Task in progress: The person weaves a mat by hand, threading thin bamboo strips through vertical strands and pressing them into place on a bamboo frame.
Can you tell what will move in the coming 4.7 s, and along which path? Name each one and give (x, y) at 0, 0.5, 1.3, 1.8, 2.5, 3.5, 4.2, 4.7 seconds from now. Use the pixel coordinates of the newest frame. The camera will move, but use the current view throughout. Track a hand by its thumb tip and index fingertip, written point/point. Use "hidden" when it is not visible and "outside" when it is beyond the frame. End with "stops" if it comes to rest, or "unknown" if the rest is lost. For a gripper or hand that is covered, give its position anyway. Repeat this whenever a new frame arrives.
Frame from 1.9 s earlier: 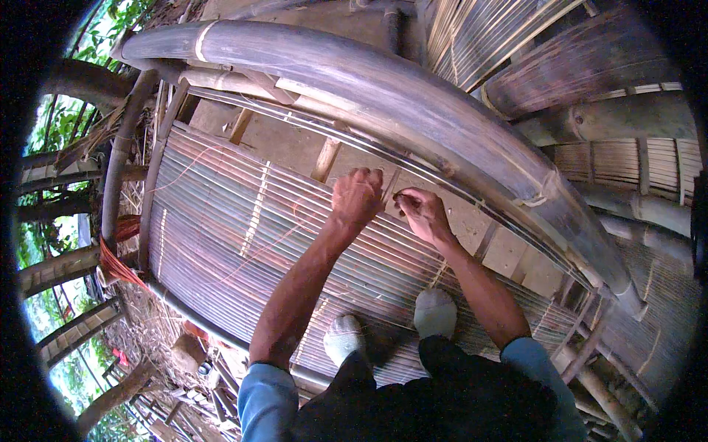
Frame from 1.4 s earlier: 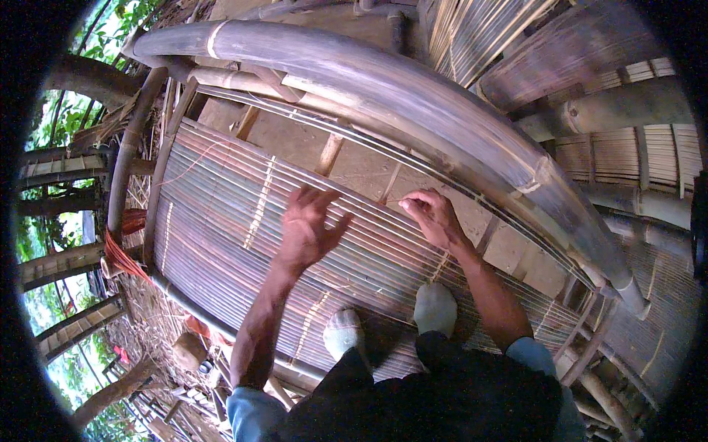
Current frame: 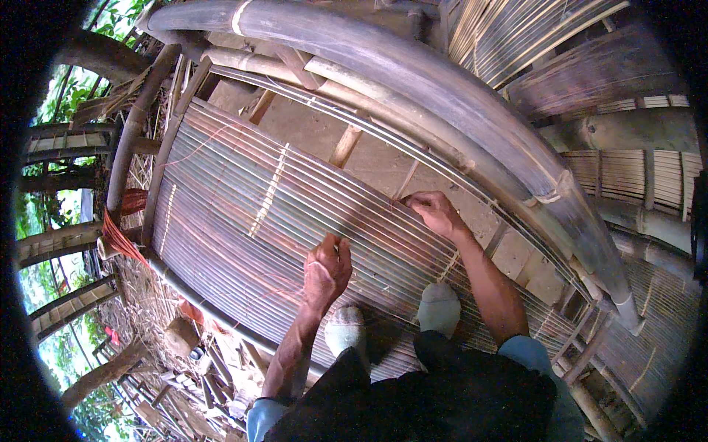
thin orange string: (348, 241) (314, 267) (264, 305) stops
left hand: (344, 240)/(338, 244) (307, 255)/(322, 288) (249, 346)/(245, 343) (238, 413)/(236, 410) (236, 431)/(236, 428) (221, 352)/(223, 349) (183, 260)/(181, 251) (208, 191)/(194, 164)
right hand: (410, 206)/(402, 204) (377, 239)/(382, 232) (347, 64)/outside (347, 74)/(336, 7) (369, 54)/outside (431, 43)/(454, 2) (392, 71)/(426, 17) (313, 86)/(316, 40)

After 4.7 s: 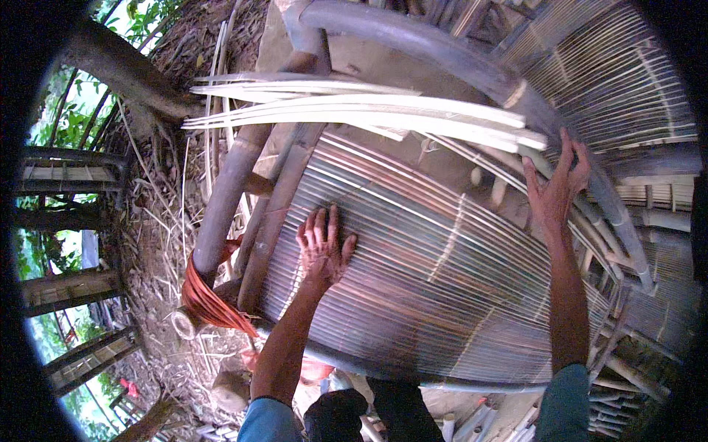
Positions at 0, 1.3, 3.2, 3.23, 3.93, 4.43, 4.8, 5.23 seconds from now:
thin orange string: hidden (376, 155) hidden hidden hidden (373, 206) (347, 215) hidden
left hand: (355, 236)/(335, 206) (382, 138)/(383, 125) (380, 168)/(375, 164) (381, 169)/(376, 166) (352, 184)/(369, 189) (344, 219)/(345, 214) (322, 246)/(320, 262) (217, 303)/(222, 329)
right hand: (529, 159)/(553, 134) (397, 144)/(404, 135) (445, 186)/(456, 195) (447, 187)/(457, 197) (439, 189)/(447, 204) (431, 185)/(434, 198) (431, 185)/(430, 192) (431, 183)/(433, 192)

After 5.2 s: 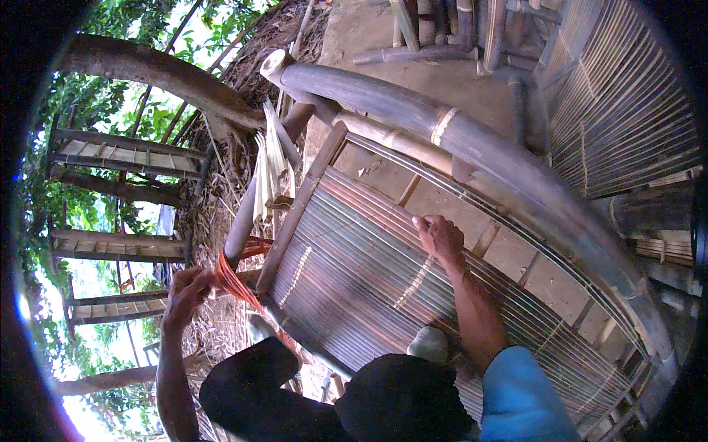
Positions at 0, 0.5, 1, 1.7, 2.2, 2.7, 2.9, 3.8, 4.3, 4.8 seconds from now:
thin orange string: hidden hidden hidden (385, 190) (406, 193) (384, 207) (352, 209) (353, 225) hidden hidden
left hand: (213, 271)/(214, 287) (302, 301)/(309, 303) (354, 310)/(356, 307) (371, 186)/(380, 181) (396, 189)/(398, 177) (371, 212)/(367, 182) (315, 212)/(318, 195) (311, 239)/(304, 242) (318, 252)/(318, 252) (352, 251)/(346, 256)
right hand: (416, 217)/(427, 224) (418, 219)/(427, 223) (367, 257)/(372, 242) (423, 207)/(428, 197) (421, 207)/(421, 204) (426, 202)/(430, 193) (419, 196)/(420, 189) (417, 203)/(423, 196) (380, 224)/(384, 212) (421, 205)/(429, 204)

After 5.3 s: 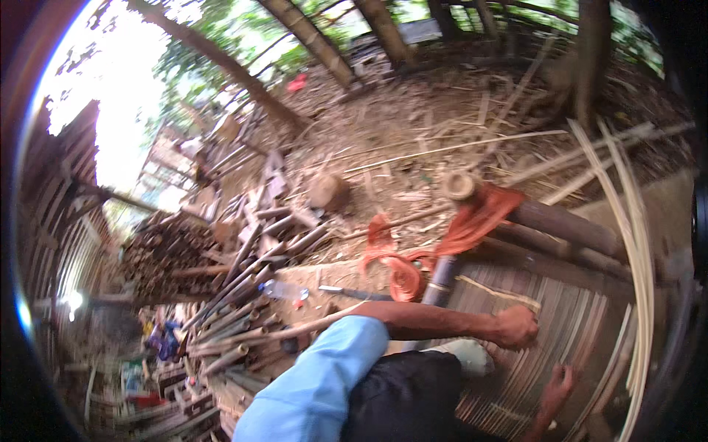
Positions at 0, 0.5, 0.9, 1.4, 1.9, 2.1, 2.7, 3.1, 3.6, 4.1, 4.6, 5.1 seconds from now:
long thin bamboo slat: hidden hidden hidden outside outside outside outside outside outside (520, 424) (533, 432) (529, 427)
left hand: (522, 341)/(517, 335) (538, 282)/(546, 269) (561, 310)/(574, 300) (564, 365)/(581, 363) (570, 412)/(590, 415) (565, 416)/(583, 416) (570, 397)/(576, 388) (566, 375)/(575, 363) (563, 388)/(570, 388) (544, 426)/(561, 424) (585, 355)/(592, 347) (596, 342)/(588, 339)
right hand: (557, 366)/(558, 367) outside outside outside outside outside outside outside outside outside outside outside

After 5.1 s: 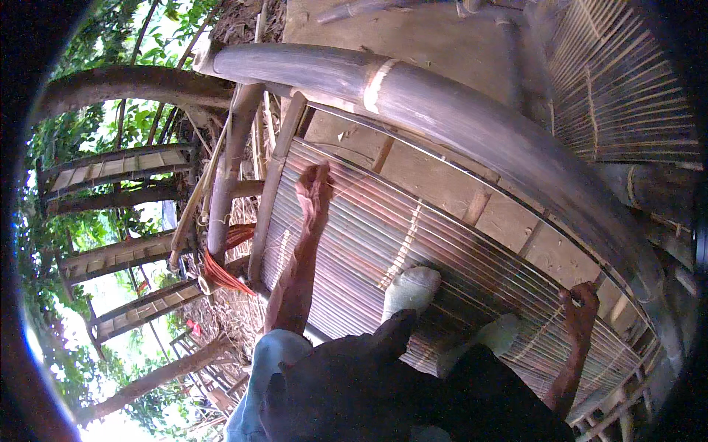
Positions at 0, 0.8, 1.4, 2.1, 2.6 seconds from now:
thin orange string: (341, 179) (347, 182) (367, 205) (353, 200) (325, 202)
left hand: (328, 164)/(332, 170) (341, 162)/(350, 171) (394, 221)/(401, 222) (400, 200)/(403, 207) (381, 184)/(386, 190)

